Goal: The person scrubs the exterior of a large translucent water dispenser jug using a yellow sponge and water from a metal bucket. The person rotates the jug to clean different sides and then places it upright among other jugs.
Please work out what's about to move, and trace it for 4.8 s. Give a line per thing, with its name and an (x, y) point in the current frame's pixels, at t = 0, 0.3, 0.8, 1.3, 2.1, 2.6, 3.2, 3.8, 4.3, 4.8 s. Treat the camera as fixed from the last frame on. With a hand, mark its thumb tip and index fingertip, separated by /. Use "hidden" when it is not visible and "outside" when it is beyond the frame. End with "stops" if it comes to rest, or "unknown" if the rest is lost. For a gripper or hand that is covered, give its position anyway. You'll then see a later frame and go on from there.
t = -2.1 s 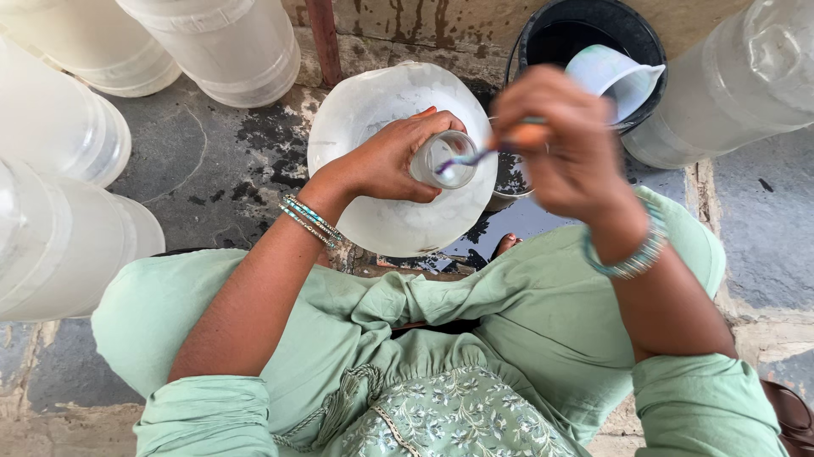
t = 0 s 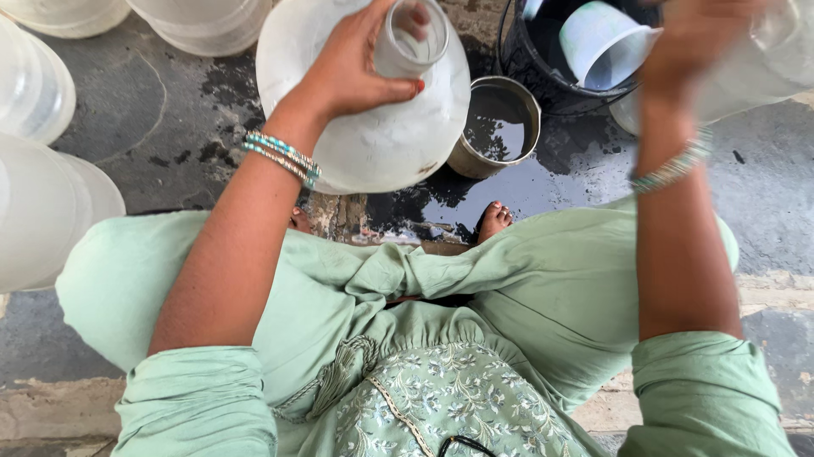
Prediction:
large translucent water jug: (365, 102) (352, 90) (340, 57) (337, 43) stops
yellow sponge: hidden (432, 153) (425, 145) (417, 140) (500, 77) (465, 90) (475, 110) (488, 72) (491, 101) (491, 107)
small cleaning brush: hidden (494, 124) (485, 155) (485, 155) hidden hidden hidden hidden hidden hidden
left hand: (415, 90)/(415, 16) (400, 54)/(388, 4) (364, 12)/outside (355, 7)/outside (360, 3)/outside (362, 3)/outside (362, 6)/outside (357, 9)/outside (357, 12)/outside unknown
right hand: (632, 3)/outside (511, 95)/(511, 93) (432, 181)/(427, 156) (417, 144)/(422, 144) (524, 83)/(503, 86) (508, 85)/(499, 91) (486, 112)/(483, 110) (492, 81)/(485, 86) (493, 120)/(497, 114) (492, 122)/(494, 113)

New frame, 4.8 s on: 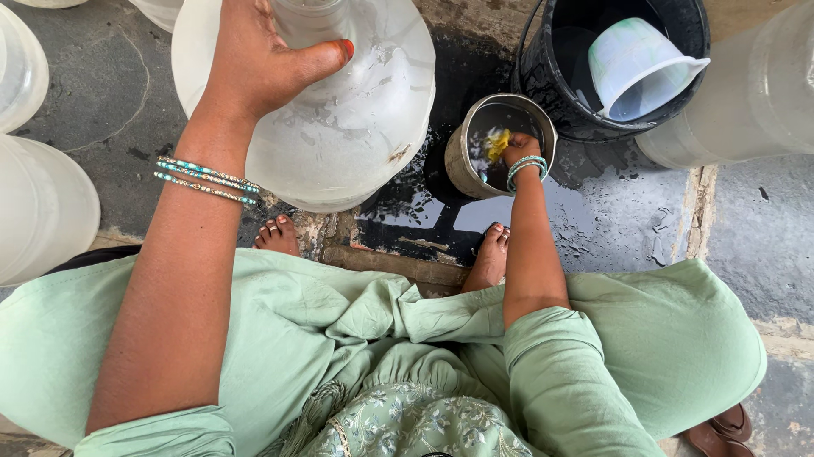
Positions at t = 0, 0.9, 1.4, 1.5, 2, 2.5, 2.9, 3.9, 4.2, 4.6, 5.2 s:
large translucent water jug: (315, 99) (322, 104) (376, 155) (366, 170) (366, 170) (362, 153) (333, 142) (271, 119) (253, 106) (252, 118) (261, 130)
yellow sponge: (496, 142) (504, 139) (536, 38) (471, 51) (453, 72) (460, 63) (429, 46) (360, 103) (345, 81) (354, 27) outside
right hand: (498, 144)/(502, 133) (524, 120)/(519, 122) (542, 64)/(544, 46) (481, 85)/(481, 65) (449, 106)/(450, 77) (413, 122)/(430, 79) (392, 106)/(412, 66) (365, 100)/(379, 74) (333, 129)/(352, 78) (380, 60)/(365, 22) outside

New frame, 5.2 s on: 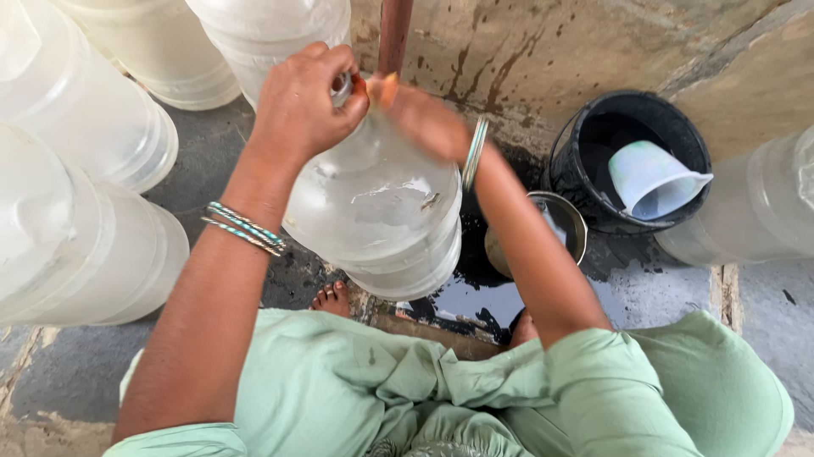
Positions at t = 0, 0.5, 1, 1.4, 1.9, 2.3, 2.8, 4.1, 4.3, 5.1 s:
large translucent water jug: (373, 190) (357, 173) (365, 173) (377, 160) (358, 166) (350, 175) (349, 177) (322, 177) (321, 177) (319, 169)
yellow sponge: (384, 86) (415, 109) (405, 110) (329, 204) (406, 185) (444, 189) (437, 176) (445, 196) (449, 212) (406, 174)
left hand: (355, 87)/(343, 80) (312, 67)/(294, 67) (332, 72)/(318, 68) (334, 69)/(323, 67) (303, 93)/(295, 79) (275, 96)/(268, 91) (273, 107)/(269, 99) (241, 94)/(232, 90) (242, 95)/(233, 90) (206, 81)/(195, 83)
right hand: (382, 108)/(379, 85) (402, 148)/(423, 93) (365, 168)/(404, 97) (325, 284)/(334, 198) (398, 245)/(430, 173) (456, 184)/(443, 171) (453, 181)/(434, 165) (449, 197)/(444, 186) (473, 201)/(434, 206) (416, 233)/(416, 179)

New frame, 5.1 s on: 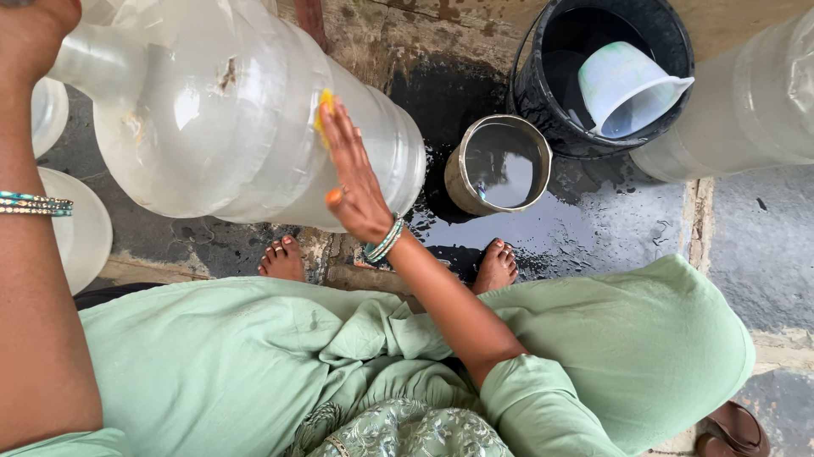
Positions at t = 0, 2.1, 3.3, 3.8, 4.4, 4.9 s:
large translucent water jug: (248, 114) hidden (274, 96) (276, 88) (262, 102) (258, 92)
yellow sponge: (324, 114) (343, 117) (316, 145) (326, 36) outside (292, 29)
right hand: (343, 187)/(343, 120) (343, 175)/(362, 117) (290, 225)/(319, 149) (333, 99)/(341, 36) (226, 12)/outside (261, 121)/(301, 38)

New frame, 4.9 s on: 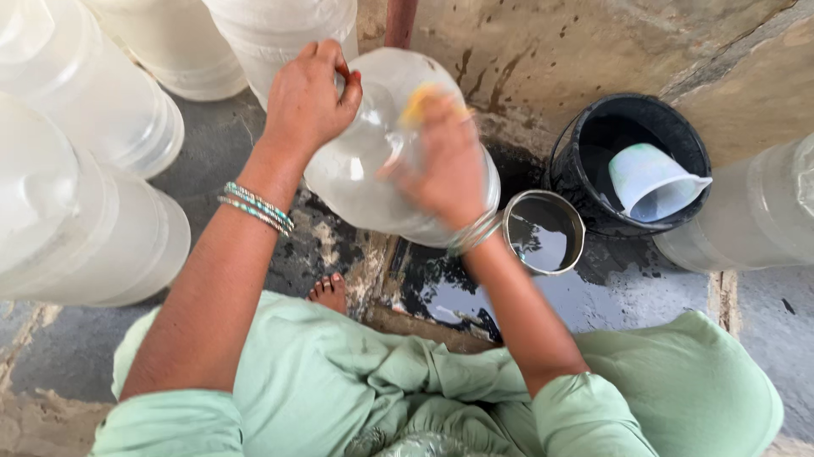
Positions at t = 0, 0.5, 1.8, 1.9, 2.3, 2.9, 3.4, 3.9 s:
large translucent water jug: (392, 146) (399, 146) (367, 147) (363, 149) (367, 158) (354, 148) (356, 152) (365, 150)
yellow sponge: (426, 105) (432, 198) (446, 197) (447, 191) (438, 191) (424, 191) (543, 212) (494, 183)
left hand: (352, 73)/(336, 72) (329, 84)/(320, 75) (261, 94)/(248, 91) (253, 96)/(240, 95) (251, 101)/(234, 98) (243, 90)/(226, 87) (254, 89)/(238, 84) (270, 90)/(253, 82)
right hand: (392, 166)/(425, 112) (413, 250)/(450, 198) (440, 211)/(465, 189) (437, 208)/(465, 185) (510, 203)/(468, 202) (422, 209)/(443, 175) (542, 220)/(548, 213) (506, 189)/(499, 185)

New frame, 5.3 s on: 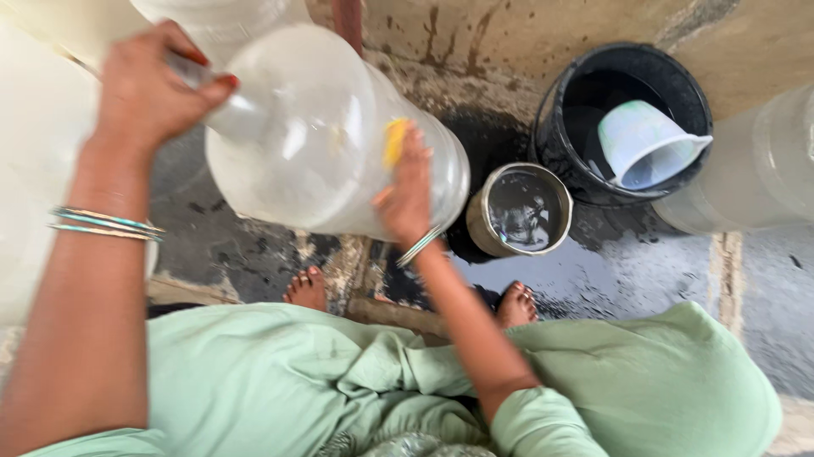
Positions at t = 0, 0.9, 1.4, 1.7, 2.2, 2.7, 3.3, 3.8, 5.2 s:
large translucent water jug: (328, 133) (322, 155) (312, 171) (300, 158) (283, 171) (296, 165) (308, 161) (308, 152) (328, 131)
yellow sponge: (396, 141) (368, 77) (323, 60) (247, 179) (272, 148) (295, 185) (318, 222) (368, 182) (466, 174)
left hand: (227, 84)/(195, 66) (273, 76)/(248, 62) (264, 70)/(240, 62) (247, 64)/(227, 57) (244, 71)/(224, 50) (246, 70)/(226, 48) (232, 57)/(208, 40) (225, 56)/(200, 52) (197, 69)/(184, 71)
right hand: (383, 173)/(406, 124) (365, 125)/(366, 71) (326, 84)/(324, 48) (242, 270)/(243, 176) (234, 241)/(268, 142) (196, 279)/(173, 198) (300, 280)/(290, 224) (330, 256)/(361, 185) (450, 186)/(471, 169)

